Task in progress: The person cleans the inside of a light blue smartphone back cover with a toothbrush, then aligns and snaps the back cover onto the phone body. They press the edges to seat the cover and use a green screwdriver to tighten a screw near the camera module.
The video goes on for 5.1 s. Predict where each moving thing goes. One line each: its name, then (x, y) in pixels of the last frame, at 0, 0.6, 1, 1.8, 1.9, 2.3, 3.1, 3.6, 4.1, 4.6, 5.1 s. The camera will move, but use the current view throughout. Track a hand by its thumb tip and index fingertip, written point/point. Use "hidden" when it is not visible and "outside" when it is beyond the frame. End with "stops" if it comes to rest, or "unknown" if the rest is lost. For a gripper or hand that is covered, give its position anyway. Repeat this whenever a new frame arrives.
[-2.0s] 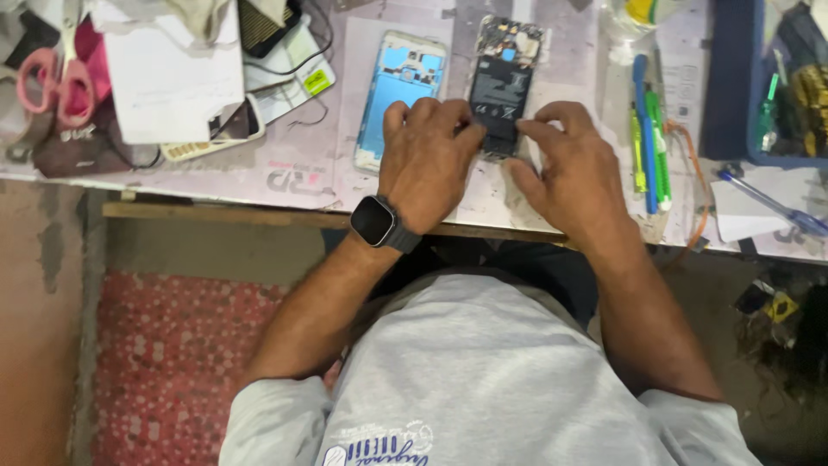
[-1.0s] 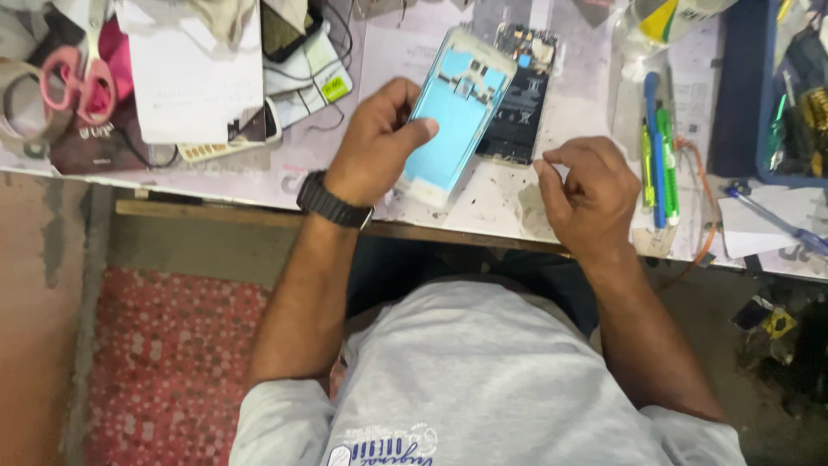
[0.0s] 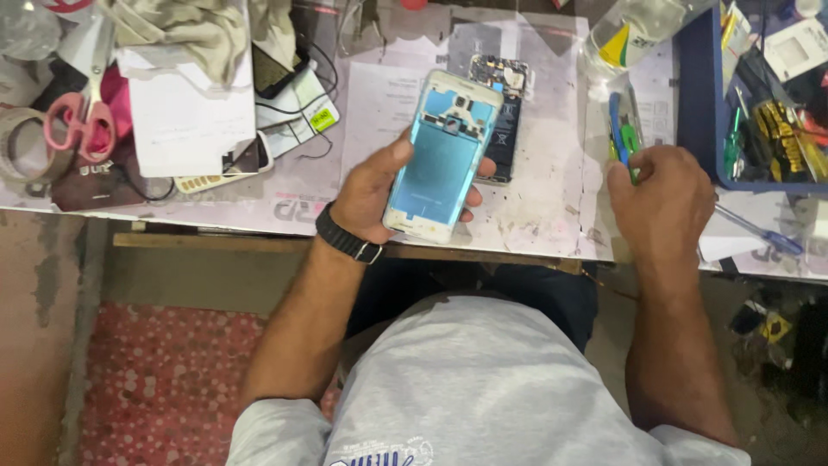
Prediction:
light blue phone back cover: (442, 157) (436, 174) (435, 175) (438, 188) (436, 188) (443, 192) (429, 185) (446, 161) (427, 145) (429, 149) (436, 159)
blue toothbrush: (620, 136) (636, 136) (624, 134) (503, 170) (493, 183) (512, 160) (529, 145) (474, 148) (448, 216) (476, 213) (513, 136)
thick green tool with white ends: (631, 137) (640, 172) (637, 168) (629, 157) stops
left hand: (401, 142)/(465, 126) (411, 146)/(473, 138) (408, 132)/(473, 141) (402, 137)/(474, 154) (400, 138)/(472, 153) (406, 140)/(482, 158) (386, 132)/(471, 156) (391, 114)/(478, 142) (378, 106)/(463, 122) (386, 100)/(465, 122) (428, 137)/(457, 124)
right hand: (617, 169)/(634, 167) (653, 160)/(664, 164) (612, 167)/(617, 137) (528, 190)/(503, 167) (528, 192)/(505, 167) (539, 177)/(517, 154) (542, 160)/(527, 135) (508, 159)/(482, 136) (487, 221)/(450, 203) (506, 190)/(471, 182) (562, 147)/(534, 122)

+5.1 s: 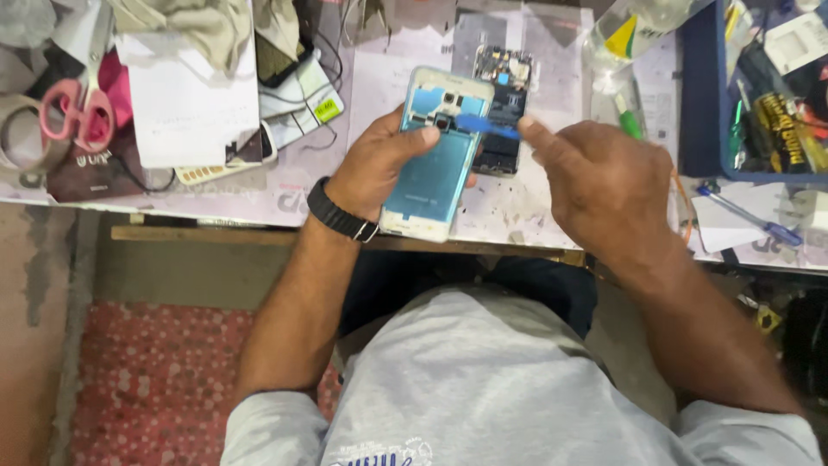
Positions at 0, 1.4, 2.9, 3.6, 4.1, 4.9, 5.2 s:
light blue phone back cover: (436, 155) (424, 143) (420, 124) (397, 150) (397, 142) (407, 134) (410, 135)
blue toothbrush: (512, 132) (552, 138) (507, 205) (594, 114) (628, 160) (625, 151) (625, 151)
left hand: (429, 132)/(456, 120) (357, 104)/(455, 109) (347, 85)/(446, 88) (379, 117)/(438, 103) (389, 125)/(382, 116) (387, 135)/(384, 86) (391, 135)/(386, 92)
right hand: (560, 143)/(533, 118) (566, 152)/(540, 128) (511, 201)/(527, 181) (600, 135)/(608, 116) (617, 180)/(635, 164) (470, 162)/(513, 101) (502, 171)/(537, 106)

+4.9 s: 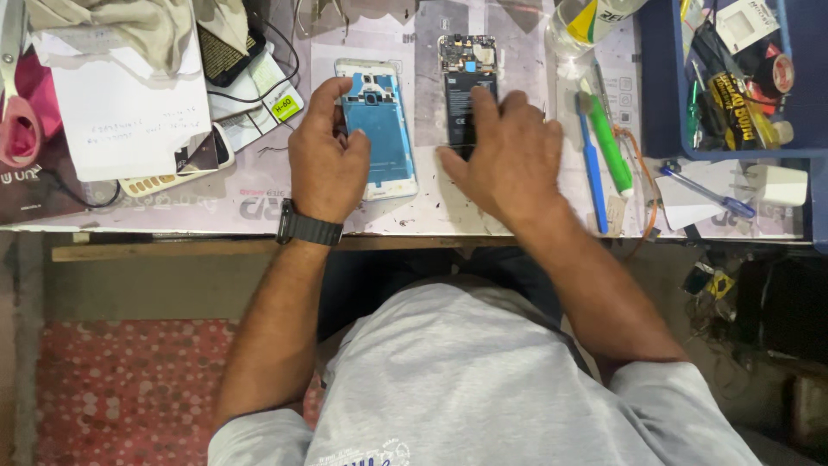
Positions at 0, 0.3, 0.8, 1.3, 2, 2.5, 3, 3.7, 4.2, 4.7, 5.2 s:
light blue phone back cover: (376, 128) (378, 129) (381, 128) (408, 140) (379, 88) stops
phone body with exposed battery: (470, 98) (477, 102) (481, 106) (491, 116) (425, 115) (413, 113) (418, 117) (420, 126) (423, 123) (424, 117) (427, 123)
left hand: (356, 131)/(349, 80) (360, 132)/(352, 86) (366, 132)/(354, 82) (387, 144)/(381, 109) (407, 120)/(410, 90) (395, 122)/(400, 82) (399, 126)/(405, 79) (402, 136)/(410, 88) (402, 132)/(408, 84) (404, 132)/(407, 90) (404, 135)/(410, 91)
right hand: (444, 155)/(483, 90) (476, 161)/(507, 95) (491, 168)/(519, 81) (502, 156)/(510, 121) (448, 176)/(436, 139) (439, 174)/(421, 134) (436, 181)/(427, 141) (431, 195)/(429, 146) (432, 190)/(431, 144) (440, 164)/(436, 139) (446, 167)/(439, 145)

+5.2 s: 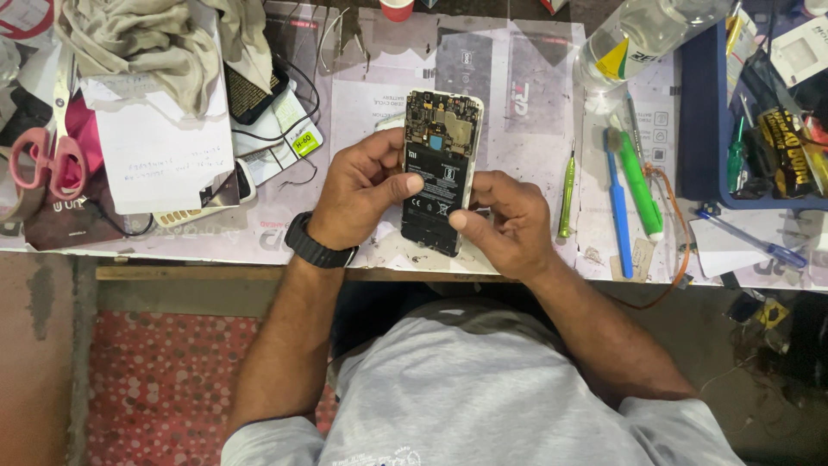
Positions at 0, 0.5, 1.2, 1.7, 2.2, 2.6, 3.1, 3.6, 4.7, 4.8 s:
phone body with exposed battery: (441, 172) (445, 195) (448, 195) (449, 192) (450, 195) (447, 192) (448, 179) (452, 186) stops
left hand: (418, 181)/(427, 134) (420, 196)/(441, 162) (421, 199)/(439, 160) (421, 207)/(437, 168) (422, 212)/(437, 168) (422, 205)/(434, 160) (415, 191)/(425, 154) (417, 193)/(430, 164) (418, 197)/(431, 172) (419, 196)/(430, 173)
right hand: (459, 215)/(454, 190) (500, 188)/(479, 191) (500, 182)/(485, 189) (507, 174)/(491, 184) (509, 177)/(490, 186) (502, 181)/(488, 180) (473, 188)/(465, 164) (484, 185)/(475, 177) (464, 206)/(458, 175) (465, 207)/(458, 176)

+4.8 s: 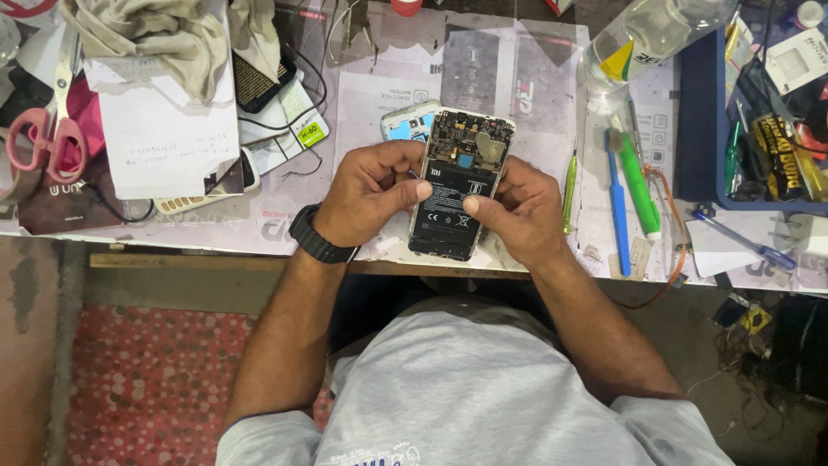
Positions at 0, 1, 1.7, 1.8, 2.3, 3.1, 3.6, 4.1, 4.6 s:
light blue phone back cover: (406, 126) (406, 126) (406, 126) (406, 126) (429, 171) (407, 157) (418, 157) (410, 154) (409, 152)
phone body with exposed battery: (461, 184) (460, 184) (461, 176) (461, 175) (521, 131) (516, 144) (515, 143) (518, 140) (524, 140)
left hand: (426, 190)/(437, 167) (424, 189)/(434, 160) (426, 184)/(434, 155) (423, 185)/(434, 155) (402, 164)/(379, 138) (374, 133)/(360, 98) (391, 138)/(379, 110) (385, 125)/(384, 115) (386, 123)/(387, 113)
right hand: (471, 202)/(465, 171) (468, 205)/(462, 170) (461, 209)/(454, 176) (466, 208)/(457, 176) (547, 146)/(514, 123) (566, 149)/(494, 129) (568, 147)/(493, 126) (573, 147)/(496, 131) (579, 147)/(503, 136)

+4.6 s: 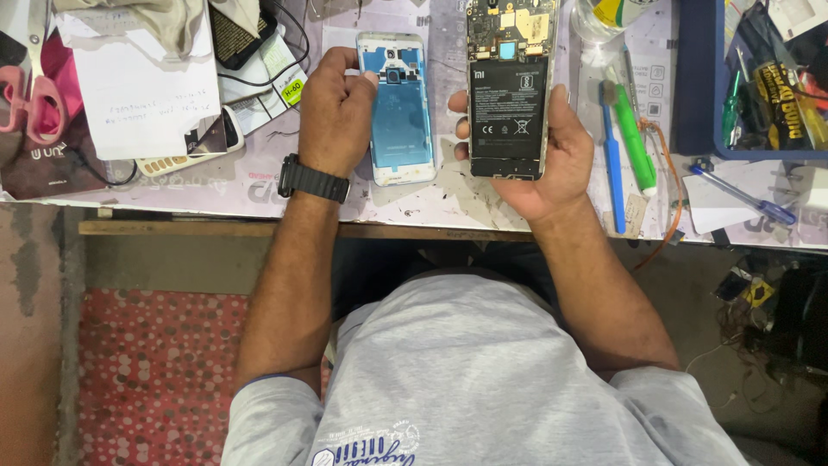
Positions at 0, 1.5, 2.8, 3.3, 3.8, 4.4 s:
light blue phone back cover: (396, 109) (411, 108) (436, 108) (430, 100) (424, 103) (416, 113)
phone body with exposed battery: (510, 83) (496, 93) (488, 100) (491, 104) (509, 104) (510, 105)
left hand: (370, 76)/(371, 66) (391, 92)/(424, 77) (455, 143)/(444, 47) (429, 104)/(457, 75) (403, 84)/(448, 80) (392, 80)/(452, 86)
right hand: (567, 87)/(488, 81) (555, 90)/(472, 90) (536, 101)/(468, 93) (541, 110)/(469, 95) (564, 93)/(476, 92) (567, 95)/(477, 94)

